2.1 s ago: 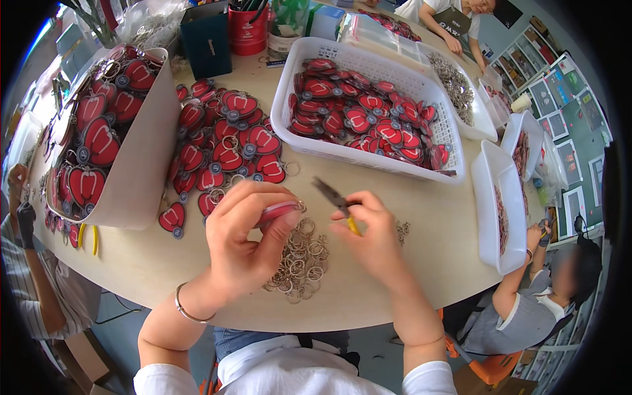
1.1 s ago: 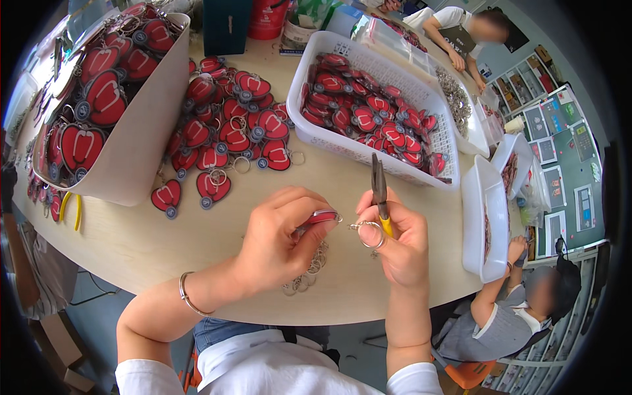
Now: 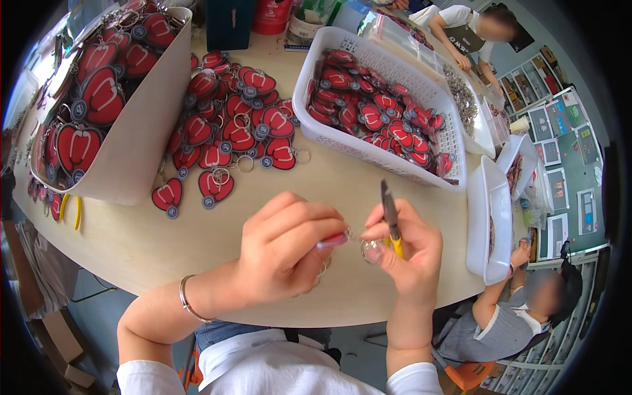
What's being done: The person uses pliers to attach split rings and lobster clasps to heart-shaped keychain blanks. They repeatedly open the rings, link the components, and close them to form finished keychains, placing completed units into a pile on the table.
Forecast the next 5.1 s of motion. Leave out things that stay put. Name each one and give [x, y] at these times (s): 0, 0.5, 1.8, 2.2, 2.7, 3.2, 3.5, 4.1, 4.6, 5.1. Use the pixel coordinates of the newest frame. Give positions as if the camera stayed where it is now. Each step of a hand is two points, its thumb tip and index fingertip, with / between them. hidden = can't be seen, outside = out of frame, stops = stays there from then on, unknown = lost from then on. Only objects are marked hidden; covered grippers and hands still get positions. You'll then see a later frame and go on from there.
yellow-handled pliers: [392, 221] [384, 277] [364, 292] [377, 289] [354, 298] [375, 285] [374, 285] [373, 286] [377, 287] [370, 293]
red heart keychain blank: [331, 241] [323, 272] [322, 280] [323, 278] [322, 285] [327, 287] [326, 282] stops
left hand: [327, 238]/[339, 228] [323, 265]/[340, 257] [317, 278]/[338, 265] [322, 273]/[341, 267] [315, 276]/[339, 272] [330, 275]/[353, 275] [334, 275]/[353, 275] [333, 275]/[352, 276] [325, 280]/[348, 270] [324, 276]/[344, 274]
right hand: [363, 249]/[368, 242] [361, 292]/[392, 287] [347, 295]/[369, 302] [357, 294]/[383, 297] [334, 304]/[358, 306] [364, 288]/[388, 288] [366, 284]/[388, 285] [365, 286]/[386, 287] [360, 291]/[384, 294] [356, 298]/[382, 301]

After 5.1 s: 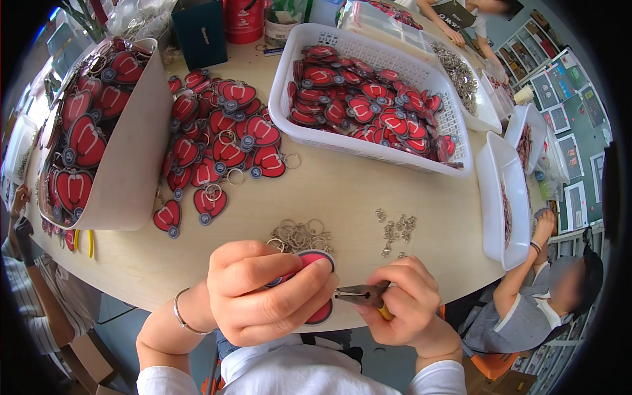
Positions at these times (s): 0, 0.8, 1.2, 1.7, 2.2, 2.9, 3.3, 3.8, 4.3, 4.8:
yellow-handled pliers: [371, 295] [373, 292] [381, 295] [385, 287] [385, 288] [375, 291] [396, 215] [417, 219] [383, 199] [390, 204]
red heart keychain blank: [313, 288] [315, 288] [321, 287] [332, 278] [329, 273] [334, 280] [232, 152] [207, 140] stops
red heart keychain blank: hidden hidden hidden hidden hidden hidden hidden hidden [378, 98] [334, 231]
metal split ring with chain: hidden hidden hidden hidden [322, 289] hidden hidden [210, 120] stops
left hand: [313, 284]/[329, 282] [312, 287]/[328, 276] [315, 273]/[336, 271] [305, 279]/[329, 265] [327, 279]/[335, 273] [327, 280]/[333, 274] [224, 155]/[219, 136] [362, 111]/[395, 97] [373, 108]/[379, 96] [336, 236]/[334, 230]
right hand: [357, 301]/[384, 303] [359, 304]/[383, 302] [370, 321]/[385, 315] [376, 312]/[393, 303] [370, 313]/[388, 303] [379, 316]/[374, 313] [380, 235]/[381, 240] [399, 218]/[402, 219] [379, 217]/[385, 213] [376, 223]/[381, 220]

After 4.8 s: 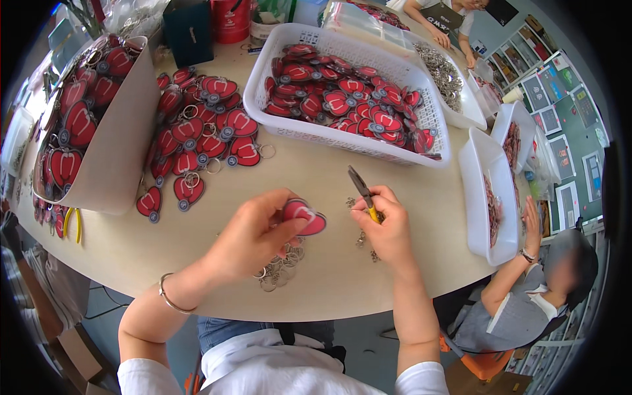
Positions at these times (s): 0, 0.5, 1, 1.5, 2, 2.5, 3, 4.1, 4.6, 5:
yellow-handled pliers: [365, 196] [334, 202] [330, 210] [330, 216] [340, 208] [331, 241] [344, 227] [296, 197] [330, 180] [341, 189]
red heart keychain blank: [303, 217] [300, 223] [299, 237] [299, 244] [298, 244] [302, 245] [302, 245] [242, 186] [277, 206] [294, 225]
metal split ring with chain: hidden hidden hidden hidden hidden hidden hidden hidden [324, 208] [334, 228]
small metal jump ring: hidden [320, 227] [319, 240] [321, 248] [318, 240] [317, 239] [315, 238] [264, 176] [295, 200] [307, 220]
left hand: [305, 222]/[304, 217] [301, 234]/[306, 224] [308, 247]/[303, 236] [310, 259]/[305, 246] [302, 249]/[303, 238] [293, 253]/[302, 239] [288, 254]/[304, 230] [255, 187]/[252, 175] [282, 210]/[282, 199] [294, 229]/[296, 216]
right hand: [351, 214]/[356, 211] [322, 232]/[329, 229] [324, 245]/[325, 240] [325, 250]/[327, 244] [321, 243]/[328, 240] [323, 253]/[339, 244] [322, 242]/[336, 240] [295, 221]/[301, 211] [312, 204]/[318, 201] [316, 226]/[322, 221]

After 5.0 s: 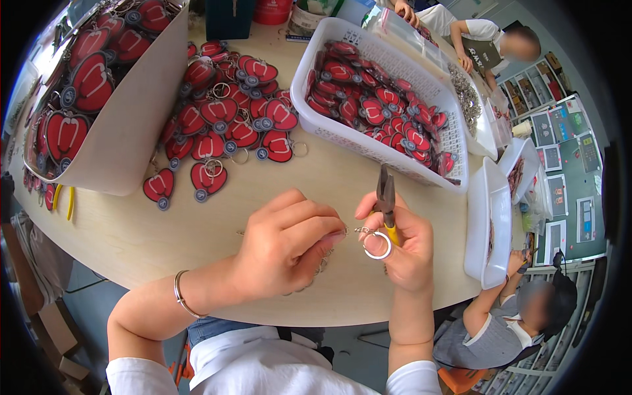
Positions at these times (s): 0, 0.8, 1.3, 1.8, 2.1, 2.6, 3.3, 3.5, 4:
yellow-handled pliers: [387, 206] [384, 212] [393, 236] [368, 262] [364, 264] [359, 269] [356, 274] [353, 279] [349, 276]
red heart keychain blank: [332, 235] [336, 241] [325, 246] [306, 241] [303, 242] [297, 243] [298, 248] stops
small metal jump ring: [346, 231] [350, 238] [345, 240] [329, 254] [325, 254] [319, 256] [317, 263] [316, 270] [313, 269]
left hand: [328, 238]/[338, 227] [330, 245]/[341, 233] [305, 251]/[334, 227] [294, 247]/[320, 238] [293, 247]/[320, 235] [287, 255]/[312, 241] [289, 258]/[314, 249] [289, 258]/[314, 251] [286, 262]/[312, 252]
right hand: [360, 241]/[361, 235] [357, 252]/[360, 243] [364, 261]/[383, 254] [346, 280]/[387, 273] [346, 278]/[376, 275] [344, 279]/[373, 279] [342, 284]/[371, 282] [343, 287]/[370, 285] [345, 282]/[370, 281]

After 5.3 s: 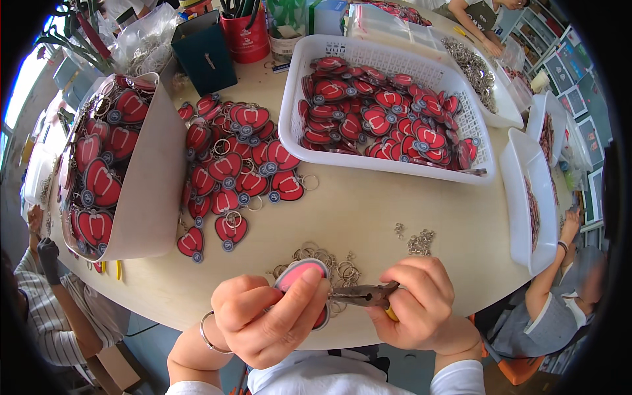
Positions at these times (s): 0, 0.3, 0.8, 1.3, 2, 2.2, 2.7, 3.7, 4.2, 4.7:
yellow-handled pliers: [375, 295] [375, 296] [380, 300] [379, 301] [376, 309] [374, 310] [374, 312] [394, 226] [453, 189] [400, 210]
red heart keychain blank: [304, 287] [304, 289] [302, 295] [300, 297] [300, 301] [295, 299] [295, 299] [260, 193] [249, 151] [249, 151]
small metal jump ring: [331, 295] [332, 294] [332, 302] [330, 304] [329, 313] [323, 316] [322, 317] hidden hidden hidden
left hand: [298, 306]/[319, 286] [300, 304]/[321, 290] [299, 302]/[321, 297] [296, 302]/[319, 300] [300, 303]/[320, 303] [300, 302]/[317, 302] [298, 303]/[322, 302] [305, 137]/[309, 99] [373, 128]/[384, 108] [347, 142]/[351, 119]
right hand: [368, 303]/[394, 300] [373, 304]/[394, 303] [370, 309]/[399, 304] [371, 311]/[399, 306] [381, 313]/[403, 308] [374, 316]/[397, 310] [373, 318]/[396, 312] [380, 235]/[401, 240] [431, 192]/[439, 197] [403, 229]/[408, 223]

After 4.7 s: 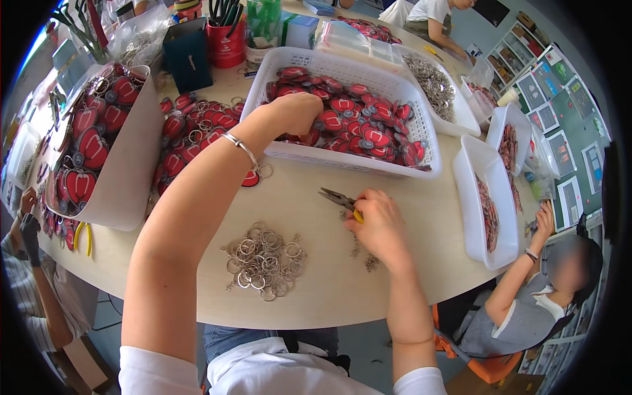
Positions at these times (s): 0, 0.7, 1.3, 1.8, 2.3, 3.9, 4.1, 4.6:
yellow-handled pliers: [347, 203] [343, 204] [314, 237] [329, 231] [329, 213] [310, 220] [301, 225] [316, 212]
red heart keychain blank: hidden [286, 130] [296, 253] [293, 241] [288, 235] [256, 219] [259, 225] [263, 222]
small metal jump ring: hidden hidden hidden [305, 231] [308, 238] [271, 213] [275, 220] [276, 219]
left hand: [301, 142]/[307, 123] [283, 129]/[283, 122] [303, 241]/[308, 238] [295, 229]/[304, 229] [296, 238]/[295, 218] [260, 224]/[263, 212] [261, 225]/[264, 216] [265, 225]/[268, 217]
right hand: [350, 221]/[355, 215] [346, 221]/[351, 217] [316, 249]/[325, 242] [310, 239]/[321, 236] [313, 242]/[316, 237] [310, 238]/[318, 232] [305, 242]/[311, 236] [314, 235]/[320, 228]

